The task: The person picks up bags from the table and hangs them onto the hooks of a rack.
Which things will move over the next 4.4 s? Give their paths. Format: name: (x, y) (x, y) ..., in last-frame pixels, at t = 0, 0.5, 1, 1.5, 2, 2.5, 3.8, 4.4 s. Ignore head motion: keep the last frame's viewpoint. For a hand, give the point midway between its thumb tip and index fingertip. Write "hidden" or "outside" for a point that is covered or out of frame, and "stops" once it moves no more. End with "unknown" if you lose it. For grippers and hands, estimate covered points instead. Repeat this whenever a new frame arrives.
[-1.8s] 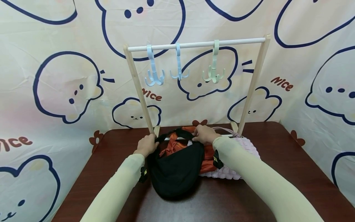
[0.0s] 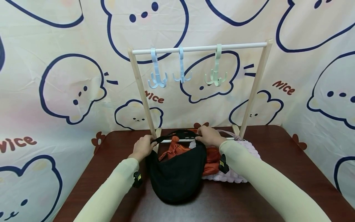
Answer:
left hand: (153, 142) (153, 141) (154, 140) (153, 140) (152, 139) (152, 138) (149, 137) (147, 136)

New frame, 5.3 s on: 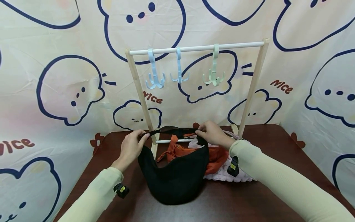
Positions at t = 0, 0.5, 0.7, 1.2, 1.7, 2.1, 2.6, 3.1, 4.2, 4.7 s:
black crescent shoulder bag: (175, 178) (174, 176) (174, 175) (173, 173) (171, 170) (171, 168) (170, 167) (170, 164) (169, 159) (169, 157)
left hand: (144, 136) (142, 135) (142, 134) (140, 132) (139, 129) (139, 128) (138, 125) (138, 122) (137, 119) (136, 116)
right hand: (192, 134) (192, 133) (191, 133) (190, 133) (189, 129) (189, 128) (189, 126) (189, 124) (188, 117) (188, 113)

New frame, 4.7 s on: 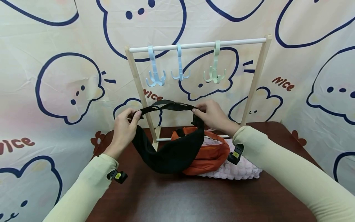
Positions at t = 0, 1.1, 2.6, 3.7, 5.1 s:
black crescent shoulder bag: (170, 155) (168, 145) (165, 139) stops
left hand: (136, 114) (135, 105) (135, 93) (138, 90) (140, 94)
right hand: (189, 111) (188, 102) (182, 91) (180, 89) (178, 94)

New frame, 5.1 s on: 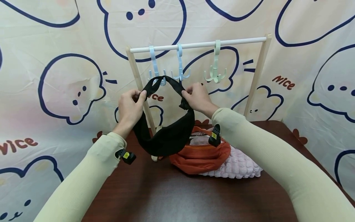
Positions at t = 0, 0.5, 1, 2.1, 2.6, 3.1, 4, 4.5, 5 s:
left hand: (141, 94) (143, 95) (143, 92) (146, 99) stops
right hand: (178, 94) (177, 96) (177, 96) (176, 103) (174, 104) (173, 104) (169, 108) stops

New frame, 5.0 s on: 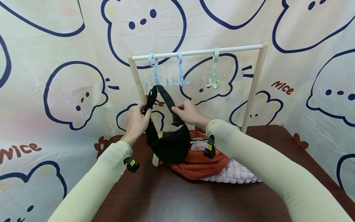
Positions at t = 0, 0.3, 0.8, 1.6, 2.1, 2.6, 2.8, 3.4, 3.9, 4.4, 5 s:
left hand: (146, 107) (146, 106) (146, 106) (145, 107) (145, 107) (144, 108) (144, 108) (143, 112) (142, 116) (141, 120) (141, 125)
right hand: (169, 112) (170, 111) (170, 109) (172, 110) (173, 109) (175, 109) (176, 109) (179, 110) (182, 110) (186, 112) (191, 117)

